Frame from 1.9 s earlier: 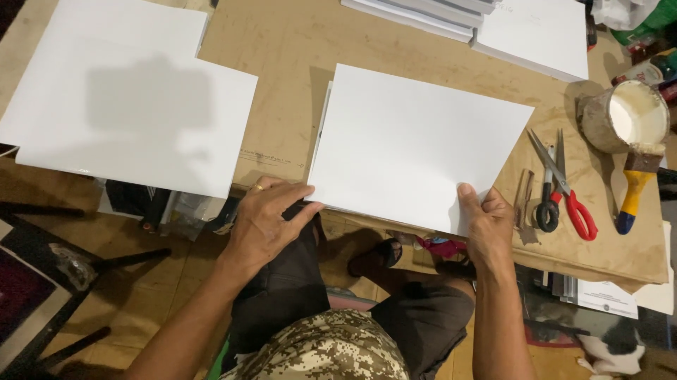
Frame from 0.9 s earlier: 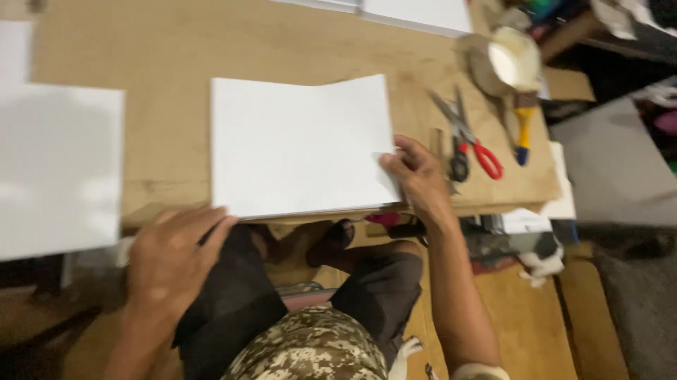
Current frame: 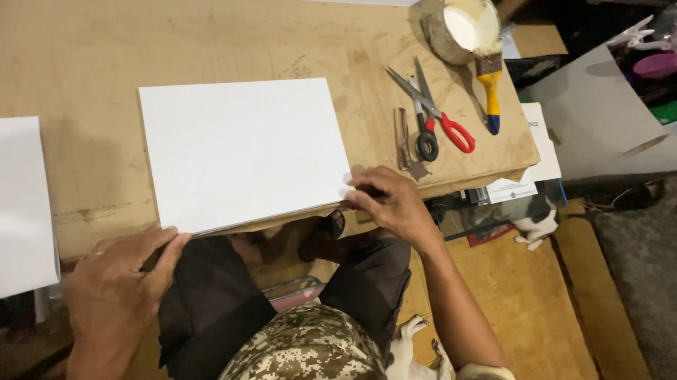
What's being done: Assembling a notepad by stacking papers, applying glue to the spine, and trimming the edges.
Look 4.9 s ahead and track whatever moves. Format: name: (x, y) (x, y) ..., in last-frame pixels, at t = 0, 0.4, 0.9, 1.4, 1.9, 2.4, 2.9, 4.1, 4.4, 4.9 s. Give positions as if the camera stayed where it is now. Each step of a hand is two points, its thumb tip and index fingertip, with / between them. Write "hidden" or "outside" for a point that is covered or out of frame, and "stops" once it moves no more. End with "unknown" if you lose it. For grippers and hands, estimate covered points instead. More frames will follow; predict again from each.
white paper notepad: (245, 152) (246, 152) (250, 143) (251, 140) (240, 142) stops
brown comb: (402, 138) (402, 138) (402, 138) (402, 138) (402, 138) (402, 138) (402, 138) (303, 194) (334, 196) (224, 206)
left hand: (183, 240)/(170, 233) (184, 242)/(172, 233) (211, 233)/(205, 220) (279, 212)/(282, 212) (168, 231)/(175, 225) (168, 226)/(173, 223) (184, 230)/(174, 224) (177, 229)/(167, 161) (166, 229)/(167, 159) (161, 245)/(167, 164)
right hand: (348, 194)/(347, 185) (348, 201)/(347, 192) (346, 196)/(346, 190) (346, 200)/(345, 194) (340, 199)/(341, 194) (232, 223)/(207, 219) (387, 179)/(381, 179) (315, 232)/(299, 193) (323, 229)/(327, 191) (220, 261)/(211, 214)

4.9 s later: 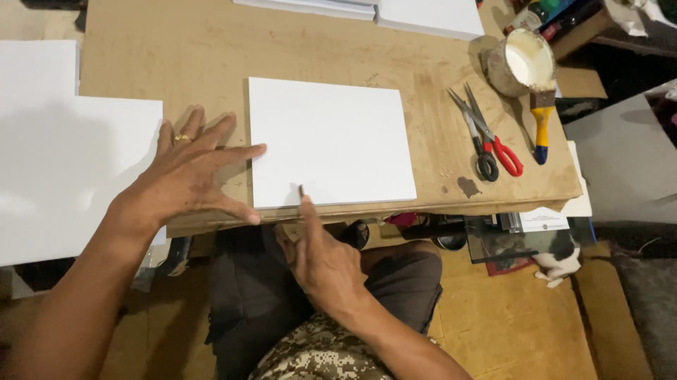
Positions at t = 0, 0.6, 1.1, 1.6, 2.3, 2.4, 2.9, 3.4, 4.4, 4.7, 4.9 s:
white paper notepad: (330, 144) (328, 145) (327, 142) (323, 143) (295, 153) (294, 151) (307, 155) (309, 166) stops
gray and black pen: (473, 130) (473, 130) (473, 130) (470, 116) (518, 119) (507, 134) (491, 137) (360, 143) (344, 126) (422, 106) (455, 119)
brown comb: (303, 195) (270, 189) (465, 194) (425, 161) stops
left hand: (255, 221)/(264, 152) (264, 212)/(259, 152) (259, 212)/(257, 150) (384, 131)/(367, 85) (398, 185)/(405, 160) (395, 197)/(406, 164) (323, 256)/(331, 226) (331, 246)/(344, 236) (321, 249)/(344, 236) (325, 243)/(344, 231) (312, 235)/(342, 218)
right hand: (297, 243)/(298, 199) (284, 236)/(284, 188) (458, 215)/(465, 187) (466, 143)/(469, 134) (489, 118)/(489, 113) (485, 129)/(479, 130) (462, 135)/(457, 136) (336, 152)/(332, 155) (323, 141)/(321, 148) (387, 119)/(383, 135) (432, 131)/(452, 158)

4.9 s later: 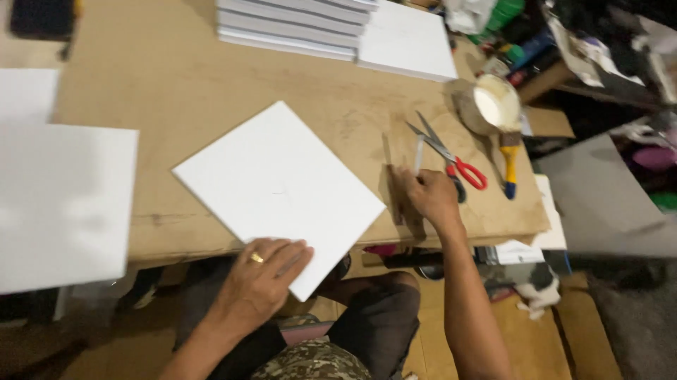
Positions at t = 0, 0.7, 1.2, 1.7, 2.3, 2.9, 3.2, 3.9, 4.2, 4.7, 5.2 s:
white paper notepad: (281, 196) (298, 123) (305, 197) (295, 194) (282, 200) (287, 208) (283, 213) (323, 228) (338, 229) stops
red and black scissors: (449, 157) (454, 165) (472, 193) (459, 196) (390, 257) (416, 242) (435, 264) (389, 347) (383, 347) stops
gray and black pen: (418, 160) (450, 177) stops
left hand: (279, 268)/(310, 251) (245, 97)/(228, 83) (199, 230)/(160, 214) (331, 268)/(327, 284) (308, 272)/(307, 269) (316, 270)/(314, 278) (236, 272)/(242, 270) (371, 298)/(357, 280) (379, 303)/(368, 293) (381, 303)/(368, 287) (382, 302)/(369, 287)
right hand: (403, 167)/(422, 194) (460, 193)/(467, 193) (483, 232)/(489, 231) (469, 228)/(475, 220) (419, 290)/(411, 281) (433, 271)/(428, 266) (428, 307)/(426, 285) outside/(386, 379) outside outside (384, 379)/outside

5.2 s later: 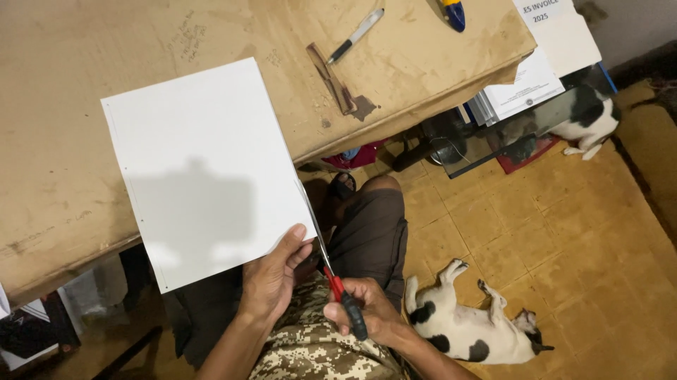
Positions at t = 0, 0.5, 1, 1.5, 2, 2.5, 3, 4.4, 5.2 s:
white paper notepad: (208, 172) (211, 173) (209, 172) (211, 199) (212, 199) (209, 201) (212, 235) (215, 249) (222, 253)
red and black scissors: (330, 270) (330, 267) (337, 273) (323, 264) (323, 265) (330, 277) (322, 269) (317, 270) (319, 262)
left hand: (302, 229)/(289, 216) (303, 230)/(287, 215) (263, 236)/(263, 238) (265, 260)/(264, 254) (268, 262)/(265, 255) (266, 262)/(273, 253) (253, 337)/(259, 291) (265, 321)/(232, 296) (265, 332)/(246, 315)
right hand: (324, 307)/(336, 313) (322, 306)/(338, 316) (340, 310)/(346, 322) (316, 297)/(328, 307) (317, 302)/(329, 313) (326, 317)/(337, 334) (312, 297)/(302, 290) (300, 296)/(294, 293) (301, 291)/(307, 294)

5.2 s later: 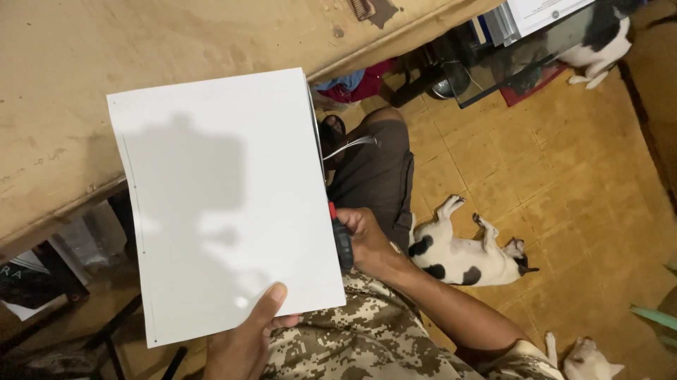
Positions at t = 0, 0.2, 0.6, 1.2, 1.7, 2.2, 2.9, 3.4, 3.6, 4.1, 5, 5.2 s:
white paper notepad: (227, 205) (228, 203) (228, 205) (229, 210) (231, 213) (232, 220) (154, 125) (148, 115) (156, 114) stops
red and black scissors: (332, 209) (333, 208) (332, 211) (333, 206) (335, 209) (336, 200) (373, 173) (345, 200) (339, 208) (334, 207) stops
left hand: (284, 284)/(259, 266) (283, 283)/(249, 256) (283, 283)/(250, 256) (280, 294)/(257, 267) (302, 282)/(267, 232) (325, 329)/(308, 263) (99, 192)/(78, 173) (262, 183)/(263, 180) (276, 152)/(263, 155) (286, 165)/(282, 165) (289, 163)/(273, 146) (287, 163)/(268, 144)
right hand: (315, 240)/(322, 242) (316, 234)/(325, 243) (317, 229)/(325, 239) (315, 235)/(313, 235) (324, 235)/(325, 239) (324, 233)/(330, 244) (350, 199)/(364, 218) (339, 243)/(348, 246) (340, 250)/(347, 256) (341, 249)/(339, 261) (322, 250)/(337, 256) (321, 249)/(337, 258)

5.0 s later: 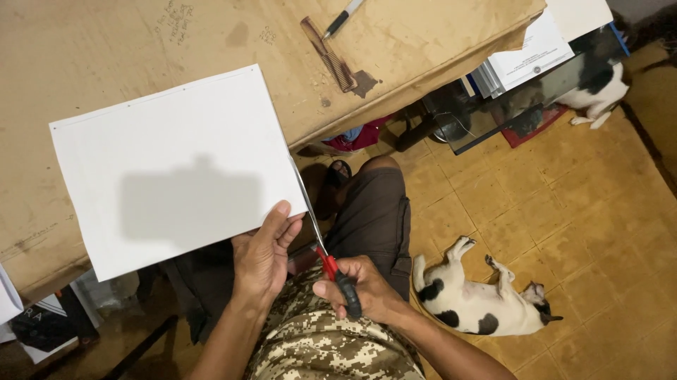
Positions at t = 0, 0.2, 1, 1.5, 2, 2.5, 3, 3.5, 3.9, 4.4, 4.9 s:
white paper notepad: (180, 171) (178, 170) (190, 185) (191, 186) (192, 187) (204, 214) (203, 213) (204, 223) (217, 242) (218, 241) (217, 248)
red and black scissors: (323, 250) (323, 251) (326, 246) (330, 250) (331, 252) (335, 253) (338, 258) (341, 256) (338, 251) (342, 258) (337, 245)
left hand: (285, 208)/(273, 193) (284, 208)/(269, 191) (269, 225)/(261, 223) (269, 235)/(264, 228) (256, 235)/(256, 233) (267, 266)/(248, 316) (270, 253)/(266, 273) (266, 267)/(257, 271) (272, 286)/(285, 276) (274, 289)/(276, 288) (272, 297)/(277, 293)
right hand: (314, 288)/(329, 294) (313, 288)/(329, 297) (316, 288)/(324, 296) (319, 290)/(332, 298) (324, 293)/(333, 300) (324, 287)/(328, 286) (334, 299)/(345, 307) (330, 294)/(339, 302) (327, 285)/(322, 281) (333, 295)/(330, 288) (322, 273)/(323, 276)

